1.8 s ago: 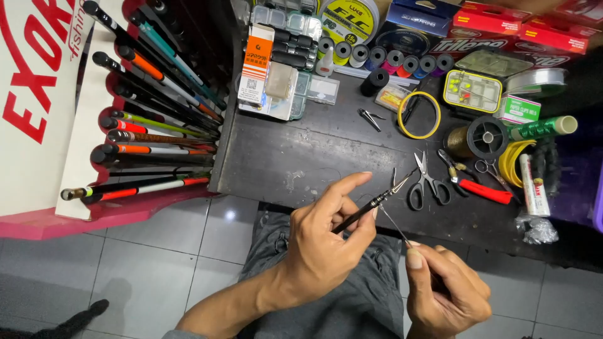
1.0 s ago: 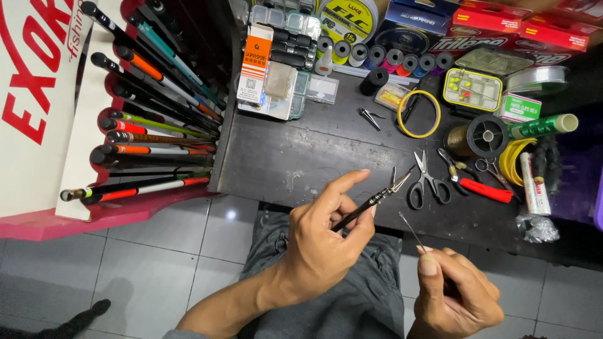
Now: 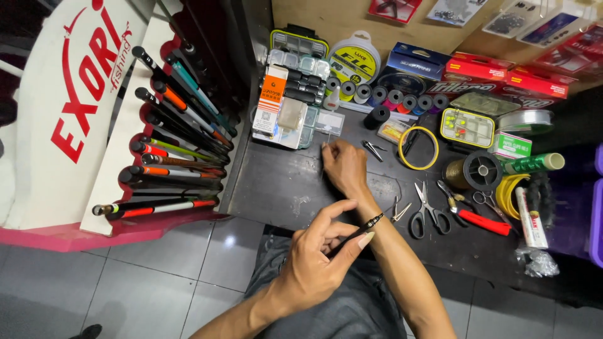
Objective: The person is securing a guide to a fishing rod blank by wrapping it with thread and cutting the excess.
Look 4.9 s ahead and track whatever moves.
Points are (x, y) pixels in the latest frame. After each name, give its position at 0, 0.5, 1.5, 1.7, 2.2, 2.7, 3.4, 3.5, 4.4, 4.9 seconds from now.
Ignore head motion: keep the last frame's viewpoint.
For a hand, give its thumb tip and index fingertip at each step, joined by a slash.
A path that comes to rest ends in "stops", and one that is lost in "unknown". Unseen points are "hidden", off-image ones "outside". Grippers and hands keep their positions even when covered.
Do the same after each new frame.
thin black fishing rod section with guides: (351, 237) (340, 221) (352, 195) (351, 197) (324, 222) stops
small white glue bottle: (332, 100) (332, 100) (332, 100) (332, 100) (332, 100) (342, 95) (368, 238) (371, 240) (399, 136) (371, 135)
tiny white glue cap: (336, 89) (336, 89) (336, 89) (336, 89) (336, 89) (350, 84) (364, 227) (368, 229) (282, 161) (270, 165)
left hand: (366, 240)/(356, 205) (354, 221)/(349, 220) (354, 203)/(353, 191) (354, 205)/(353, 191) (309, 180)/(309, 175) (301, 180)/(301, 176) (378, 232)/(389, 220) (380, 236)/(389, 226) (286, 159)/(290, 155) (274, 164)/(277, 162)
right hand: (325, 145)/(329, 155) (337, 142)/(347, 161) (390, 146)/(389, 147) (392, 144)/(391, 144) (346, 108)/(353, 89) (343, 94)/(344, 92) (354, 238)/(359, 240) (358, 240)/(361, 247) (391, 138)/(387, 130) (366, 141)/(368, 135)

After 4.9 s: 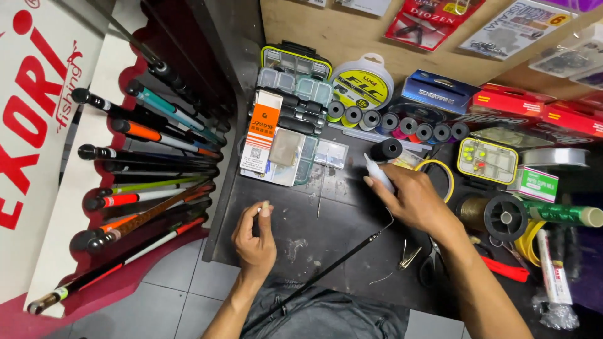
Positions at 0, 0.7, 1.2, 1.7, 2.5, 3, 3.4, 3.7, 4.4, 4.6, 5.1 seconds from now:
small white glue bottle: (379, 175) (367, 176) (366, 174) (364, 173) (362, 171) (362, 169) (364, 170) (391, 178) (386, 245) (384, 248) (382, 251)
tiny white glue cap: (260, 209) (262, 206) (262, 206) (263, 205) (263, 205) (263, 205) (263, 205) (262, 206) (280, 223) (299, 232) (334, 248)
left hand: (265, 208)/(269, 203) (265, 208)/(267, 203) (265, 209)/(268, 204) (265, 208)/(268, 204) (266, 208)/(268, 204) (266, 208)/(268, 203) (266, 207)/(267, 203) (264, 208)/(266, 203) (284, 224)/(285, 213) (302, 236)/(301, 221) (338, 247)/(338, 234)
right hand: (372, 183)/(374, 174) (360, 178)/(377, 183) (359, 179)/(374, 181) (357, 178)/(373, 180) (354, 176)/(365, 175) (354, 175)/(362, 170) (357, 175)/(360, 168) (386, 184)/(382, 183) (380, 246)/(382, 239) (378, 252)/(380, 242) (373, 251)/(376, 243)

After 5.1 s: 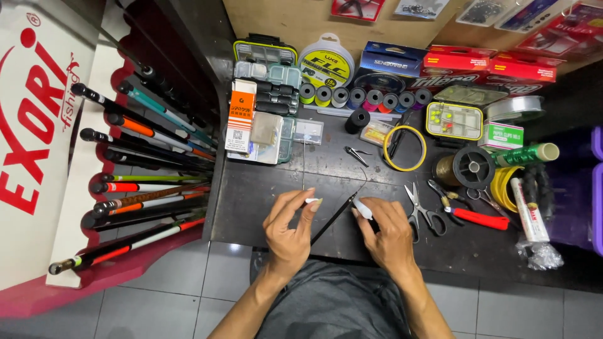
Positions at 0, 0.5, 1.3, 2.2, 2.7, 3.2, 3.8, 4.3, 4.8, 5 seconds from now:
small white glue bottle: (363, 209) (366, 228) (369, 250) (386, 208) (317, 99) (308, 104) (308, 104) (306, 110) stops
tiny white glue cap: (311, 201) (338, 214) (356, 232) (381, 194) (325, 89) (312, 93) (311, 93) (307, 100) stops
left hand: (314, 200)/(313, 188) (343, 218)/(343, 204) (361, 235)/(364, 233) outside outside (168, 183)/(168, 193) (157, 218)/(162, 220) unknown
right hand: (355, 211)/(356, 202) (358, 233)/(358, 225) (362, 256)/(356, 237) (372, 213)/(366, 197) (320, 106)/(316, 93) (312, 108)/(309, 101) (312, 109)/(310, 92) (356, 134)/(358, 104) (412, 220)/(410, 207) (405, 226)/(403, 214)

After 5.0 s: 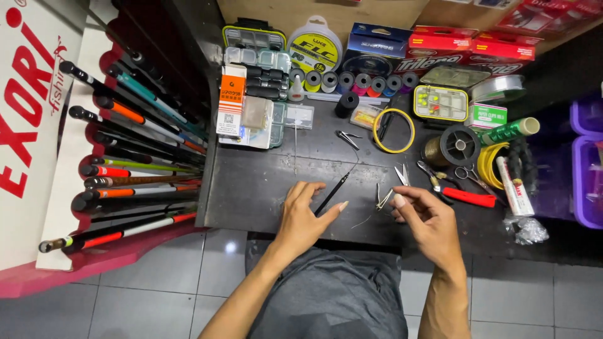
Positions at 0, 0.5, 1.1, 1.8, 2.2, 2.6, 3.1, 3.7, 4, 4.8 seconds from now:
thin black fishing rod section with guides: (327, 200) (338, 206) (356, 228) (355, 232) (353, 233) (357, 229) (363, 227) (361, 229) (358, 232) (379, 204)
left hand: (340, 206)/(325, 186) (350, 207)/(350, 206) (370, 230)/(369, 203) (372, 232)/(375, 206) (369, 231)/(373, 205) (366, 234)/(372, 208) (361, 238)/(374, 210) (365, 239)/(373, 211) (365, 236)/(368, 208) (355, 223)/(371, 209)
right hand: (398, 199)/(396, 188) (406, 201)/(376, 177) (419, 236)/(403, 234) (418, 244)/(421, 240) (415, 242)/(422, 238) (415, 240)/(423, 233) (414, 240)/(422, 235) (414, 241)/(422, 236) (414, 241)/(422, 235) (419, 252)/(427, 249)

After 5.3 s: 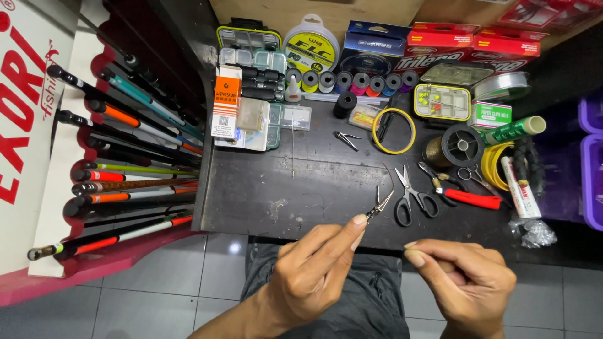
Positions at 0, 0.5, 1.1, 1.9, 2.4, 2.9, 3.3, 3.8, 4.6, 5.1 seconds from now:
thin black fishing rod section with guides: (369, 215) (367, 210) (359, 228) (350, 231) (347, 235) (348, 235) (349, 234) (345, 238) (356, 221) (355, 211)
left hand: (351, 235)/(359, 219) (344, 231)/(357, 218) (350, 244)/(356, 225) (354, 248)/(351, 225) (354, 251)/(343, 244) (353, 248)/(345, 247) (350, 248)/(346, 248) (354, 252)/(348, 239) (352, 235)/(358, 233) (352, 224)/(352, 223)
right hand: (409, 250)/(414, 244) (422, 246)/(429, 244) (390, 265)/(393, 260) (415, 273)/(407, 260) (409, 259)/(413, 254) (417, 259)/(422, 256) (416, 257)/(420, 255) (411, 256)/(418, 252) (414, 246)/(420, 242) (414, 238)/(422, 233)

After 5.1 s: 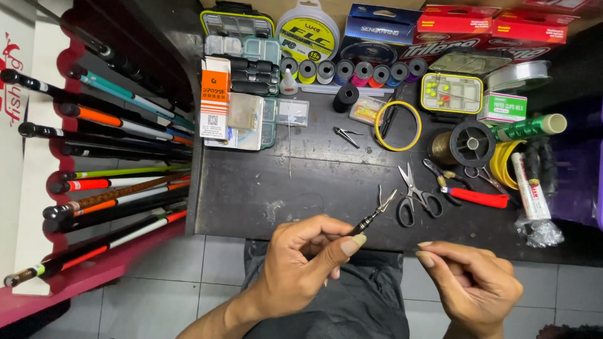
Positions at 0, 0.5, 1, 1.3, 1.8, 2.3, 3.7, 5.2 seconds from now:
thin black fishing rod section with guides: (357, 230) (352, 237) (356, 237) (360, 233) (352, 237) (355, 240) (363, 239) (330, 229)
left hand: (354, 246)/(354, 242) (361, 251)/(349, 239) (359, 252)/(353, 248) (351, 245)/(362, 247) (361, 252)/(350, 241) (358, 254)/(351, 247) (360, 258)/(363, 246) (356, 222)/(350, 223)
right hand: (420, 251)/(428, 246) (421, 250)/(429, 247) (425, 254)/(433, 252) (424, 253)/(432, 250) (429, 258)/(438, 257) (425, 256)/(433, 254) (423, 257)/(431, 253) (346, 162)/(338, 161)

